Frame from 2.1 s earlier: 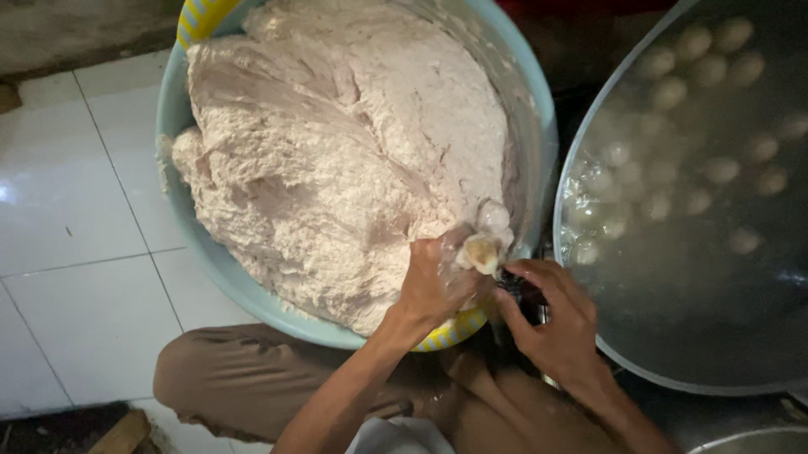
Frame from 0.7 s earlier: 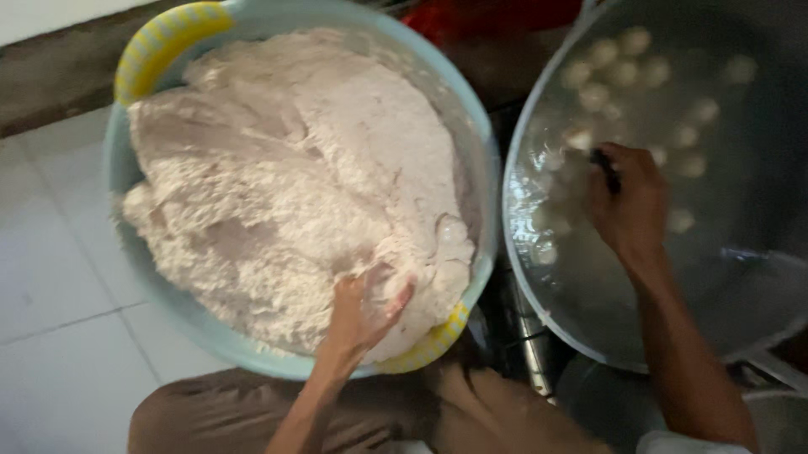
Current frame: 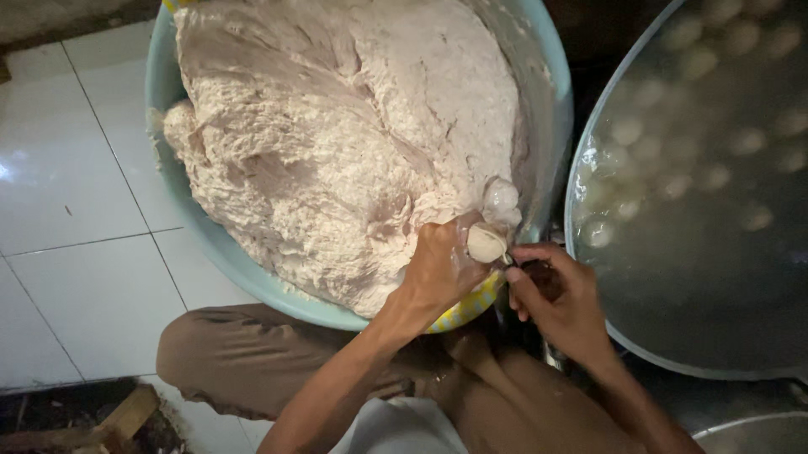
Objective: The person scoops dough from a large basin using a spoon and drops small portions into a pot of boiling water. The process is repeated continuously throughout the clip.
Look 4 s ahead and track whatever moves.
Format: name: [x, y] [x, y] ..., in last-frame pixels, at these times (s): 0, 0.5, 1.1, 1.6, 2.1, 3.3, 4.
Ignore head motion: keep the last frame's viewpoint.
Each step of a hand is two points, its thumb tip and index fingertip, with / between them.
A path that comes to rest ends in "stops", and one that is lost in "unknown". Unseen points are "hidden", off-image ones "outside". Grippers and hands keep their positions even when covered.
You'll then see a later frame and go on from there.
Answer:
spoon with black handle: [515, 265] [509, 282] [501, 273] [499, 305] [728, 134] [503, 291] [694, 135]
dough ball: [485, 243] [476, 262] [471, 248] [462, 268] hidden hidden hidden
left hand: [496, 254]/[492, 235] [471, 238]/[459, 225] [486, 258]/[485, 234] [473, 246]/[451, 238] [433, 245]/[424, 229] [469, 256]/[459, 237] [447, 243]/[434, 241]
right hand: [509, 275]/[511, 257] [504, 292]/[500, 273] [500, 288]/[506, 261] [495, 285]/[484, 277] [707, 142]/[713, 132] [495, 281]/[487, 274] [687, 148]/[703, 124]

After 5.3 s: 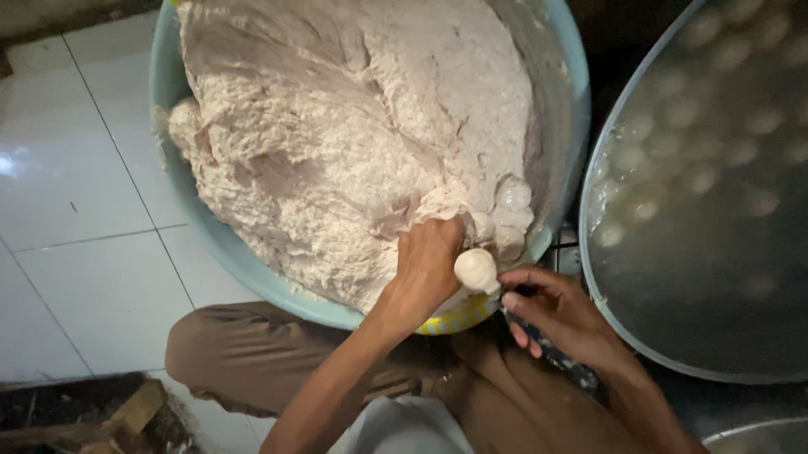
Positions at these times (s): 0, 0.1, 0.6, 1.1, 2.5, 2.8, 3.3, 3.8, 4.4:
spoon with black handle: [515, 314] [511, 317] [760, 144] [543, 247] [680, 112] [667, 181] [527, 265] [514, 303] [705, 253]
dough ball: [475, 269] [470, 277] [731, 112] hidden hidden hidden hidden hidden hidden
dough ball: hidden hidden hidden hidden hidden hidden [496, 238] [480, 258] hidden
left hand: [475, 248]/[461, 234] [471, 249]/[451, 238] [445, 243]/[435, 232] [486, 237]/[482, 233] [453, 249]/[440, 237] [463, 232]/[457, 236] [501, 244]/[497, 222] [468, 252]/[458, 233] [468, 249]/[460, 229]
right hand: [508, 300]/[497, 287] [510, 306]/[498, 294] [745, 153]/[754, 134] [540, 261]/[551, 230] [675, 132]/[691, 100] [649, 190]/[662, 162] [521, 277]/[520, 254] [516, 290]/[504, 278] [693, 270]/[711, 239]

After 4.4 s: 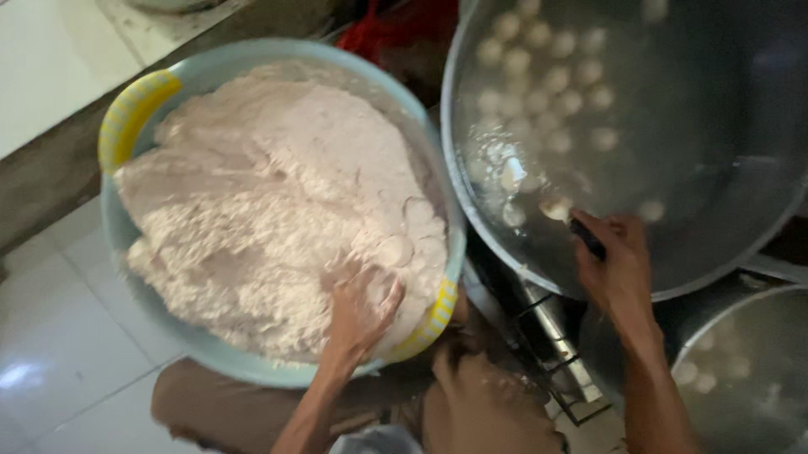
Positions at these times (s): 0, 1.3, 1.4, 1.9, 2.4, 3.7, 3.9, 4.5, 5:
spoon with black handle: [577, 226] [464, 307] [506, 252] [524, 228] [434, 293] [568, 193] [503, 244] [447, 309] [507, 239]
dough ball: hidden [430, 276] [484, 227] hidden hidden hidden hidden hidden hidden
dough ball: hidden hidden hidden hidden hidden hidden hidden [414, 276] [491, 210]
left hand: [393, 287]/[383, 272] [390, 285]/[383, 265] [382, 279]/[375, 270] [389, 272]/[387, 290] [410, 278]/[408, 265] [385, 286]/[379, 288] [397, 278]/[399, 274] [413, 286]/[406, 272] [375, 292]/[371, 281]
right hand: [575, 243]/[575, 213] [466, 298]/[457, 290] [510, 254]/[500, 245] [523, 245]/[522, 216] [435, 306]/[433, 286] [562, 207]/[569, 186] [499, 255]/[506, 229] [442, 298]/[436, 293] [513, 236]/[503, 234]

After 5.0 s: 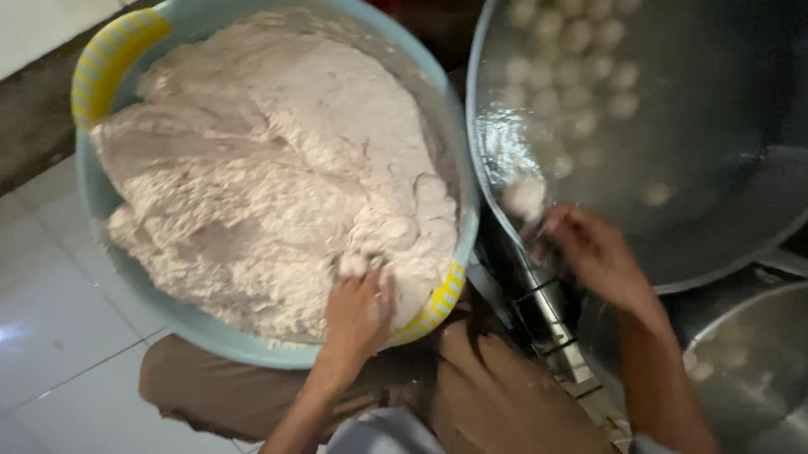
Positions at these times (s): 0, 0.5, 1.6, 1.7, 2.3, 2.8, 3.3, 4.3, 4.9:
spoon with black handle: [540, 230] [602, 170] [474, 305] [506, 272] [522, 234] [463, 293] [494, 289] [475, 258] [466, 292]
dough ball: hidden hidden [438, 273] [481, 240] hidden hidden hidden hidden hidden
dough ball: hidden hidden hidden hidden hidden [429, 268] [460, 254] hidden hidden
left hand: [395, 281]/[391, 268] [398, 276]/[393, 280] [418, 285]/[411, 262] [407, 277]/[406, 257] [415, 263]/[416, 270] [433, 273]/[427, 260] [418, 242]/[401, 226] [430, 264]/[426, 253] [430, 273]/[423, 245]
right hand: [548, 226]/[535, 223] [595, 179]/[597, 156] [476, 294]/[464, 282] [512, 264]/[501, 252] [521, 246]/[524, 219] [459, 295]/[452, 279] [500, 278]/[489, 266] [475, 271]/[478, 241] [459, 285]/[453, 275]

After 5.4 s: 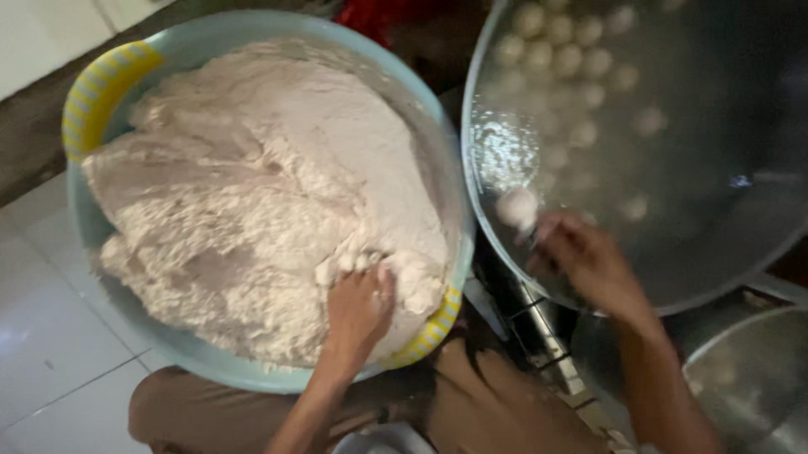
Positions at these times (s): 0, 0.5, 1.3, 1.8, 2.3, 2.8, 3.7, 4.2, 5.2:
spoon with black handle: [533, 237] [591, 172] [468, 300] [475, 316] [575, 169] [457, 283] [452, 288] [455, 283] [469, 303]
left hand: [391, 280]/[388, 263] [396, 284]/[389, 268] [436, 287]/[438, 268] [419, 288]/[407, 262] [400, 289]/[393, 271] [432, 272]/[427, 261] [377, 272]/[364, 254] [394, 269]/[398, 253] [402, 282]/[388, 251]
right hand: [543, 236]/[531, 231] [589, 186]/[596, 160] [466, 304]/[461, 285] [474, 295]/[462, 290] [577, 177]/[581, 154] [459, 293]/[462, 266] [455, 304]/[446, 277] [452, 298]/[453, 267] [470, 287]/[458, 280]

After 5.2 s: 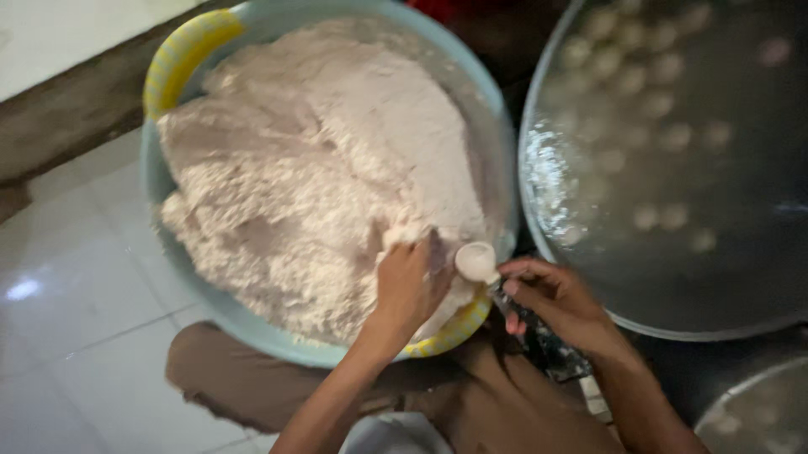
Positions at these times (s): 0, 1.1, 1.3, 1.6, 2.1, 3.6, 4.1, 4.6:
spoon with black handle: [509, 299] [487, 277] [496, 278] [492, 313] [625, 190] [499, 306] [593, 145] [640, 146]
dough ball: hidden [462, 255] [465, 258] [458, 272] [610, 158] hidden hidden hidden
dough ball: hidden hidden hidden hidden hidden [464, 268] [564, 131] hidden
left hand: [443, 269]/[431, 237] [477, 262]/[471, 252] [472, 268]/[473, 247] [459, 285]/[449, 263] [423, 276]/[414, 264] [458, 272]/[443, 243] [417, 216]/[411, 215] [374, 129]/[372, 145]
right hand: [512, 283]/[499, 275] [486, 291]/[492, 266] [491, 292]/[490, 271] [486, 298]/[477, 291] [619, 191]/[615, 179] [500, 290]/[483, 284] [594, 163]/[596, 137] [642, 153]/[638, 129]

